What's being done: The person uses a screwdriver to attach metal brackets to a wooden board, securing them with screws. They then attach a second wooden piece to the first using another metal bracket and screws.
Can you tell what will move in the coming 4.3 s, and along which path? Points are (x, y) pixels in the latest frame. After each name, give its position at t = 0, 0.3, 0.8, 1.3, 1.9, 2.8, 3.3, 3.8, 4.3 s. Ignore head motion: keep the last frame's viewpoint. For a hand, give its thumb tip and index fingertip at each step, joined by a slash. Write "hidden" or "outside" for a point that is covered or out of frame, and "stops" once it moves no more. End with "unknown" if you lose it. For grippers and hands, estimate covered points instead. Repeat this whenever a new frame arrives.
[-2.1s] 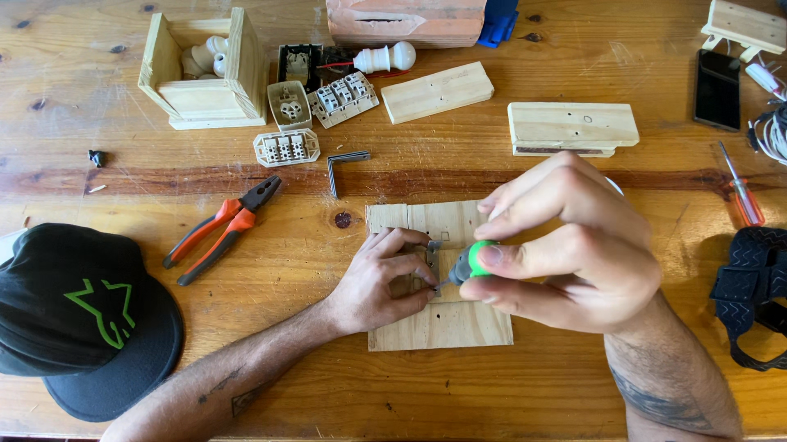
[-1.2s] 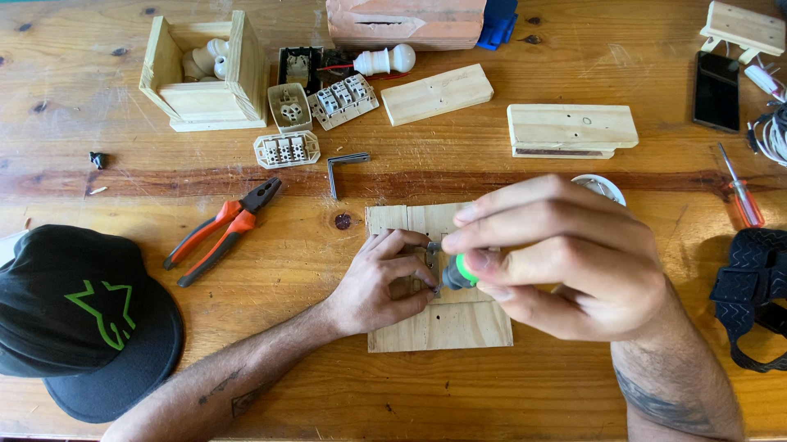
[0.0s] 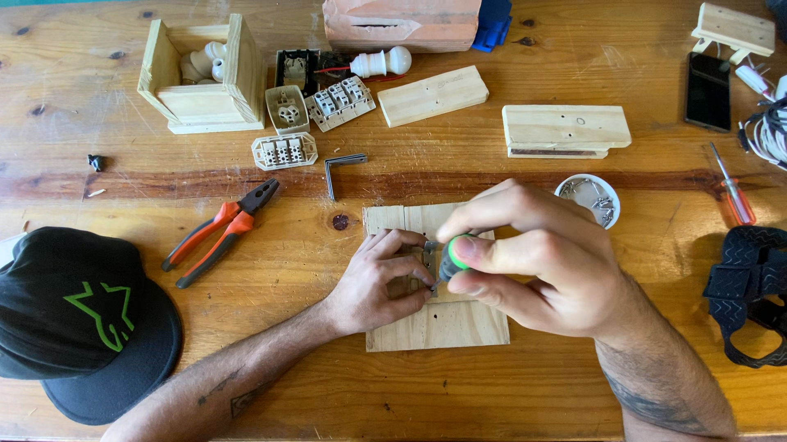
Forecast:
green and grey screwdriver: (451, 260) (452, 276) (459, 267) (471, 265) (460, 267) (454, 280) (455, 276) (685, 207) (479, 236)
small wooden plank with bracket: (440, 275) (438, 271) (441, 271) (443, 270) (441, 270) (438, 272) (438, 271) (443, 269) (423, 189)
metal L-bracket: (432, 262) (432, 267) (431, 260) (432, 259) (431, 259) (429, 261) (430, 258) (429, 257) (380, 186)
left hand: (430, 292)/(431, 283) (426, 290)/(431, 284) (424, 289)/(432, 283) (424, 289)/(432, 284) (426, 287)/(432, 282) (426, 286)/(432, 284) (424, 286)/(431, 283) (429, 307)/(414, 245) (399, 250)/(339, 151)
right hand: (462, 286)/(465, 256) (478, 293)/(474, 282) (477, 291)/(481, 262) (459, 290)/(490, 242) (444, 299)/(470, 241) (465, 304)/(464, 262) (446, 293)/(465, 262) (731, 193)/(731, 158) (422, 257)/(460, 257)

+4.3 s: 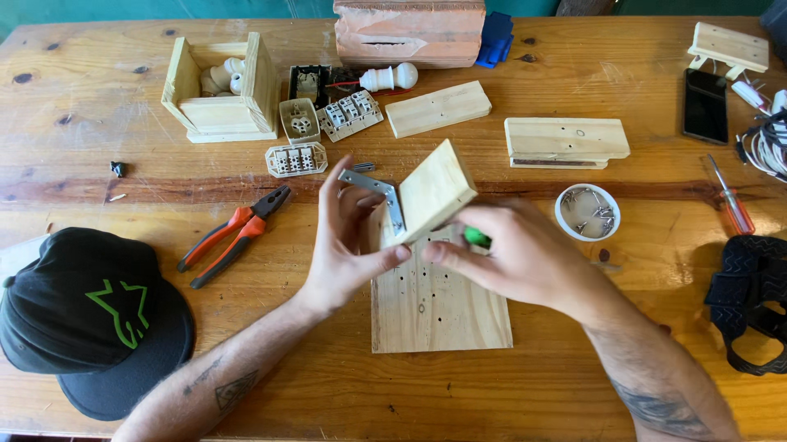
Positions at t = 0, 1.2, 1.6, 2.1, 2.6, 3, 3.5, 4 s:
green and grey screwdriver: (482, 239) (550, 211) (536, 210) (535, 214) (538, 213) (541, 214) (541, 214) (550, 211)
small wooden plank with bracket: (429, 194) (425, 199) (424, 215) (422, 215) (423, 214) (423, 213) (424, 213) (429, 212)
metal L-bracket: (389, 192) (435, 226) (431, 233) stops
left hand: (406, 252)/(350, 159) (422, 279)/(419, 282) (414, 270)/(422, 264) stops
right hand: (428, 258)/(465, 259) (446, 199)/(440, 193) (436, 208)/(433, 200) (432, 213)/(432, 201) (434, 212)/(432, 201) (439, 211)/(433, 201) (439, 213)/(433, 202) (445, 210)/(440, 203)

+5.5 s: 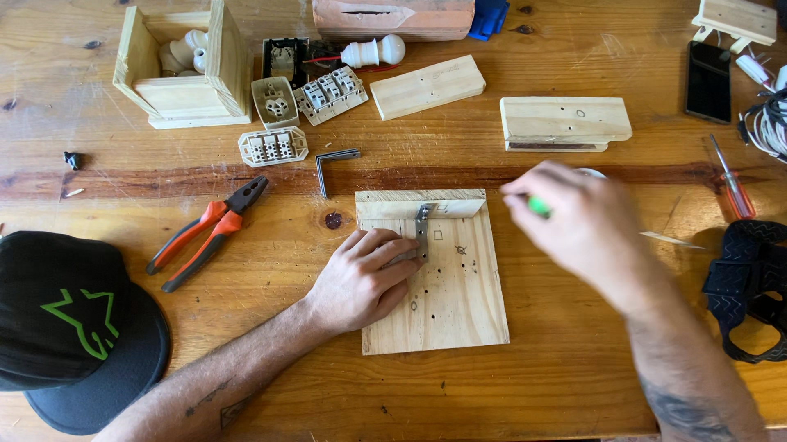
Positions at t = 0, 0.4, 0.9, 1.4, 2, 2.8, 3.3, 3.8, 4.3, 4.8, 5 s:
green and grey screwdriver: (621, 228) (517, 247) (517, 244) (490, 240) (480, 203) (476, 231) (473, 207) (485, 196) (475, 196) (456, 190) (451, 166)
right hand: (509, 199)/(511, 195) (436, 237)/(430, 232) (433, 238)/(424, 230) (434, 231)/(431, 231) (538, 150)/(532, 213) (476, 216)/(474, 208) (481, 215)/(481, 141) (501, 190)/(527, 149) (489, 190)/(510, 148) (462, 195)/(474, 124) (479, 135)/(465, 75)

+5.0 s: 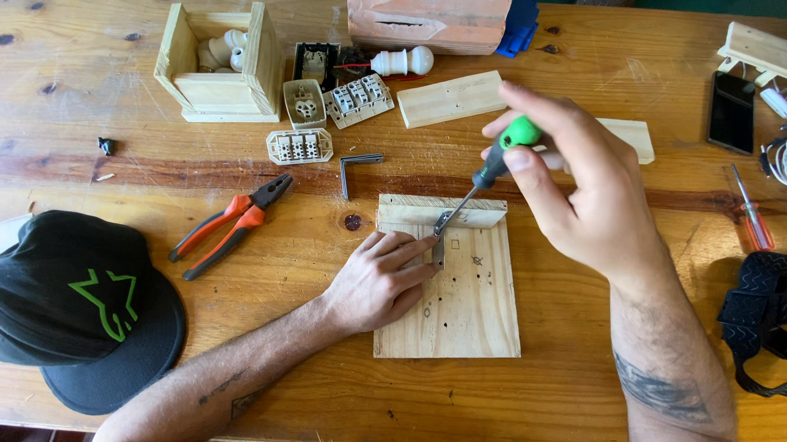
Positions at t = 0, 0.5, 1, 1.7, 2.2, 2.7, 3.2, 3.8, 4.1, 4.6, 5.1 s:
green and grey screwdriver: (484, 177) (481, 189) (476, 181) (480, 180) (478, 193) (481, 197) (479, 198) (473, 190) (469, 183) (466, 179) (470, 167)
right hand: (515, 149)/(506, 91) (508, 171)/(502, 141) (506, 165)/(500, 113) (521, 160)/(515, 125) (516, 184)/(509, 151) (519, 188)/(519, 158) (514, 197)/(518, 159) (521, 173)/(503, 146) (502, 170)/(498, 133) (502, 158)/(495, 131) (472, 133)/(502, 108)

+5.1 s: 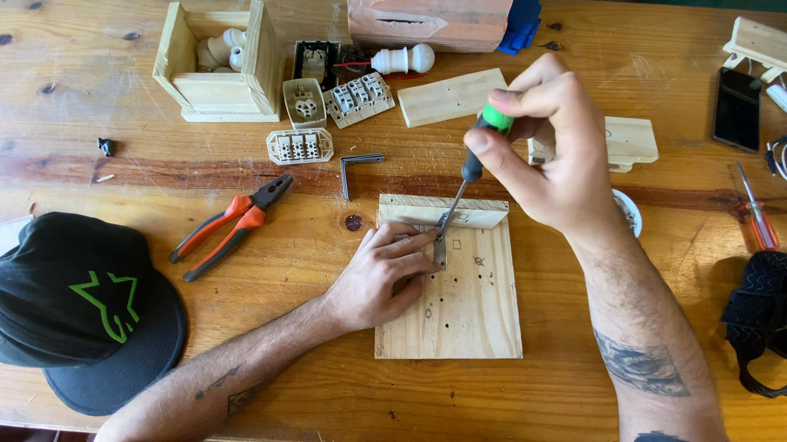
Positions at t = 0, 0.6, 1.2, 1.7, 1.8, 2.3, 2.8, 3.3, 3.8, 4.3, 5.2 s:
green and grey screwdriver: (472, 168) (464, 174) (465, 182) (472, 177) (469, 178) (478, 205) (476, 214) (488, 205) (484, 210) stops
right hand: (475, 134)/(505, 108) (471, 141)/(479, 121) (493, 153)/(502, 145) (485, 142)/(512, 134) (495, 142)/(516, 141) (480, 204)/(516, 179) (504, 208)/(527, 217) (501, 197)/(537, 178) (499, 209)/(533, 190) (518, 194)/(534, 203) (516, 204)/(525, 200)

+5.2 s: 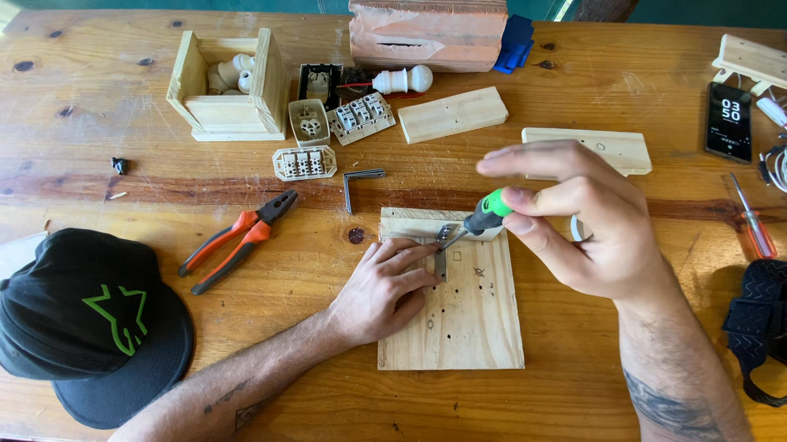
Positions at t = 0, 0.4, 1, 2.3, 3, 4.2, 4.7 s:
green and grey screwdriver: (475, 223) (476, 222) (477, 227) (484, 224) (488, 218) (713, 233) (720, 237)
right hand: (509, 217)/(517, 213) (509, 215)/(524, 207) (495, 235)/(532, 212) (498, 234)/(541, 210) (508, 213)/(548, 199) (602, 213)/(603, 209) (603, 213)/(609, 205)

